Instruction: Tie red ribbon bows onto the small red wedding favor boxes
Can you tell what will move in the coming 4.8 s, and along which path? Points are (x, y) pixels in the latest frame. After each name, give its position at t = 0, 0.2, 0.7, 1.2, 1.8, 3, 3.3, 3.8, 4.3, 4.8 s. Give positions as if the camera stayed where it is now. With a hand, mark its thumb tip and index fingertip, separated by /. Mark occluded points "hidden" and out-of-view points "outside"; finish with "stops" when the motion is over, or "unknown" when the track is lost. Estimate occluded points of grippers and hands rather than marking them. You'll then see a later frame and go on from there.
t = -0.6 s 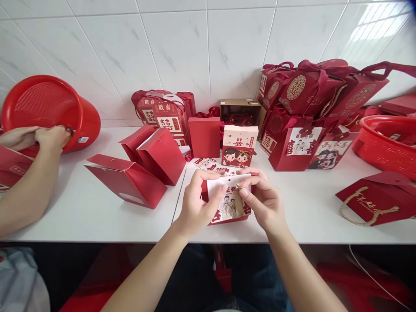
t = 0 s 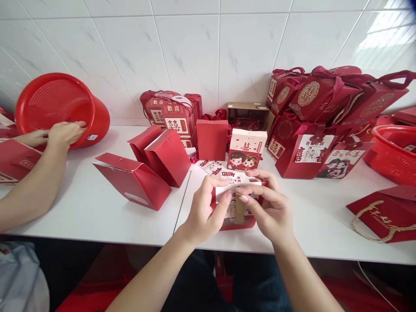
red favor box with white printed card: (235, 211) (234, 212) (238, 209) (239, 215) (249, 212) (242, 206) (240, 210) (258, 206) (317, 170) (326, 174)
gold ribbon strap: (240, 209) (241, 209) (247, 204) (186, 264) (232, 233) (247, 265) (245, 256) (260, 245) (333, 139) (344, 146)
left hand: (230, 194)/(228, 189) (229, 197)/(228, 192) (240, 209)/(217, 185) (199, 248)/(205, 248) (231, 225)/(260, 214) (238, 249)/(274, 243) (232, 246)/(255, 217) (248, 237)/(276, 225) (223, 189)/(224, 167) (222, 178)/(220, 168)
right hand: (242, 194)/(239, 194) (242, 192)/(242, 189) (247, 204)/(263, 203) (256, 238)/(268, 242) (258, 240)/(269, 247) (264, 244)/(283, 253) (261, 241)/(283, 255) (282, 243)/(306, 267) (341, 145)/(346, 145) (271, 158)/(264, 155)

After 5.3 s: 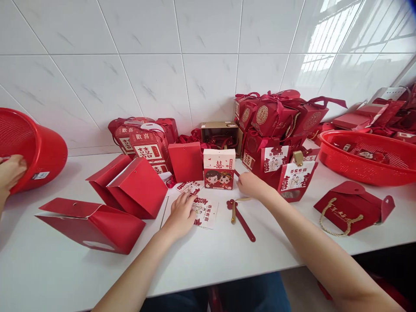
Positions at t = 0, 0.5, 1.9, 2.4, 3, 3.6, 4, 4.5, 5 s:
dark red ribbon strap: (242, 222) (242, 222) (247, 229) (242, 226) (243, 240) (241, 277) (240, 240) (243, 251) (272, 237)
cartoon couple favor box: (219, 169) (219, 169) (219, 169) (219, 169) (219, 169) (219, 169) (219, 169) (221, 170) (242, 227)
gold ribbon strap: (234, 209) (249, 218) (257, 210) stops
left hand: (191, 209)/(197, 197) (216, 203)/(220, 199) (209, 198)/(216, 190) (223, 204)/(224, 203) (228, 250)/(241, 251) (232, 267)/(244, 267) (231, 233)/(234, 237) (217, 153)/(214, 149) (229, 208)/(228, 184)
right hand: (232, 185)/(235, 185) (255, 203)/(243, 205) (231, 211)/(229, 210) (237, 207)/(234, 201) (244, 241)/(248, 233) (240, 283)/(245, 278) (238, 244)/(243, 245) (241, 253)/(249, 253) (258, 227)/(261, 228)

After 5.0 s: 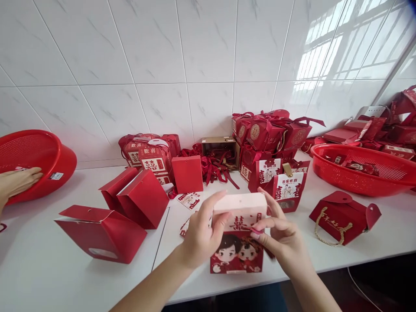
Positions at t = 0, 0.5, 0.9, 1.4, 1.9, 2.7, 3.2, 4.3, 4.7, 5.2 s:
dark red ribbon strap: (261, 238) (247, 240) (247, 238) (246, 237) (241, 221) (217, 236) (235, 256) (226, 264) (224, 269) (232, 280)
cartoon couple favor box: (238, 234) (241, 252) (242, 250) (243, 250) (244, 241) (241, 249) (240, 260) (240, 272) (240, 270) (237, 272)
left hand: (225, 214)/(223, 192) (236, 227)/(238, 230) (236, 228)/(240, 226) (234, 227)/(238, 231) (242, 237)/(232, 215) (215, 238)/(211, 241) (226, 251)/(244, 241) (236, 258)/(242, 258) (231, 262)/(241, 266) (231, 272)/(240, 277)
right hand: (251, 231)/(253, 232) (247, 236)/(247, 238) (249, 236)/(247, 236) (247, 233)/(244, 235) (246, 220)/(255, 223) (245, 238)/(255, 231) (251, 273)/(258, 265) (245, 275)/(254, 265) (247, 277)/(256, 268) (250, 284)/(260, 273)

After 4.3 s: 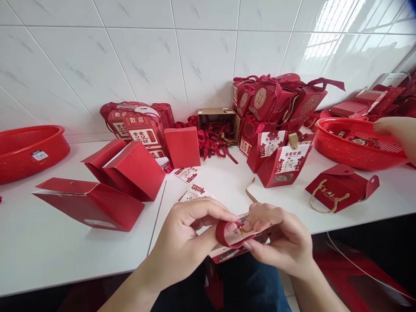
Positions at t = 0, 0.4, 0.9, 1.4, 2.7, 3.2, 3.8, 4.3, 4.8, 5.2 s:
dark red ribbon strap: (224, 234) (222, 238) (230, 247) (224, 250) outside (328, 143) stops
cartoon couple favor box: (239, 240) (238, 238) (235, 240) (230, 234) (377, 109) (320, 161) stops
plain red favor box with window: (92, 205) (92, 205) (92, 205) (92, 205) (92, 205) (92, 205) (92, 205) (98, 208) (137, 244) (176, 215)
white printed folding card: (194, 195) (194, 195) (194, 195) (194, 195) (194, 195) (194, 195) (194, 195) (191, 206) (215, 177) (257, 166)
left hand: (235, 228)/(242, 228) (229, 231)/(241, 235) (229, 240)/(239, 245) (228, 243)/(235, 241) (208, 224)/(206, 196) (203, 228)/(202, 201) (129, 188)/(112, 172) (103, 197)/(67, 180) (113, 237)/(107, 226) (158, 222)/(148, 188)
right hand: (244, 242)/(254, 234) (245, 244)/(256, 237) (249, 250)/(260, 241) (244, 246)/(250, 242) outside (335, 138)/(342, 140) (262, 216)/(253, 205) (195, 222)/(194, 189) (227, 179)/(227, 164) (265, 167)/(267, 153)

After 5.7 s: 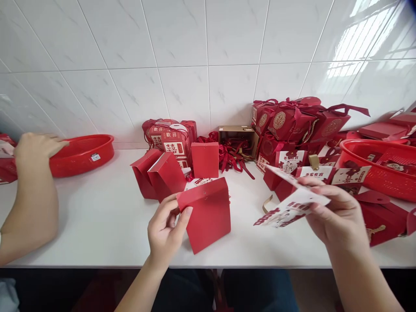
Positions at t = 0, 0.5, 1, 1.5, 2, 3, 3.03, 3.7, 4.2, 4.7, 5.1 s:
plain red favor box with window: (206, 215) (218, 225) (229, 222) (230, 224) (231, 223) (249, 257) (252, 268) (264, 294) (279, 300) (244, 232) (240, 234)
white printed folding card: (292, 201) (233, 203) (234, 211) (233, 214) (232, 213) (251, 250) (253, 260) (273, 294) (284, 296) (249, 221) (241, 223)
gold ribbon strap: (266, 205) (266, 205) (266, 205) (266, 205) (266, 205) (312, 291) (324, 297) (301, 297) (299, 288) (339, 303) (261, 260)
left hand: (190, 208)/(187, 204) (203, 204)/(207, 203) (211, 202)/(213, 193) (219, 203)/(218, 193) (219, 202)/(218, 200) (230, 243)/(233, 241) (234, 255)/(238, 253) (263, 293)/(272, 291) (265, 289)/(271, 288) (234, 209)/(234, 207) (236, 217)/(237, 214)
right hand: (310, 202)/(319, 192) (240, 206)/(235, 197) (239, 200)/(237, 192) (237, 202)/(238, 199) (246, 199)/(242, 191) (305, 273)/(310, 272) (312, 277)/(318, 278) (296, 296)/(288, 268) (286, 268)/(289, 257) (298, 246)/(306, 248) (245, 222)/(246, 223)

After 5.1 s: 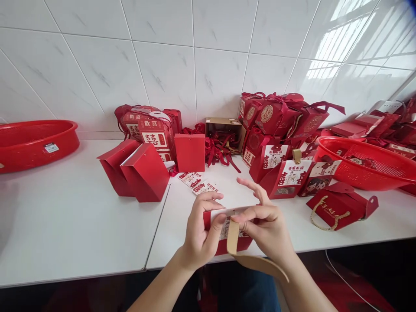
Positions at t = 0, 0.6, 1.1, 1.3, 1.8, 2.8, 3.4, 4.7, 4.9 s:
plain red favor box with window: (226, 233) (231, 236) (231, 257) (233, 257) (234, 260) (243, 238) (253, 229) (300, 194) (300, 194)
white printed folding card: (228, 222) (227, 229) (228, 256) (233, 258) (236, 259) (256, 243) (265, 222) (303, 184) (303, 184)
gold ribbon strap: (247, 259) (252, 201) (239, 237) (237, 238) (235, 238) (250, 273) (261, 208) (312, 167) (312, 167)
red box with gold rope handle: (341, 206) (341, 206) (341, 206) (341, 206) (341, 206) (341, 206) (341, 206) (261, 204) (235, 204)
left hand: (222, 215)/(223, 211) (220, 234)/(227, 223) (226, 216)/(241, 218) (236, 232)/(241, 236) (235, 229)/(238, 236) (228, 254)/(251, 256) (240, 214)/(243, 199) (200, 244)/(203, 219) (199, 272)/(206, 238)
right hand: (231, 220)/(232, 221) (229, 228)/(240, 212) (229, 260)/(253, 248) (231, 265)/(254, 249) (233, 270)/(254, 249) (244, 254)/(253, 251) (252, 230)/(262, 213) unknown

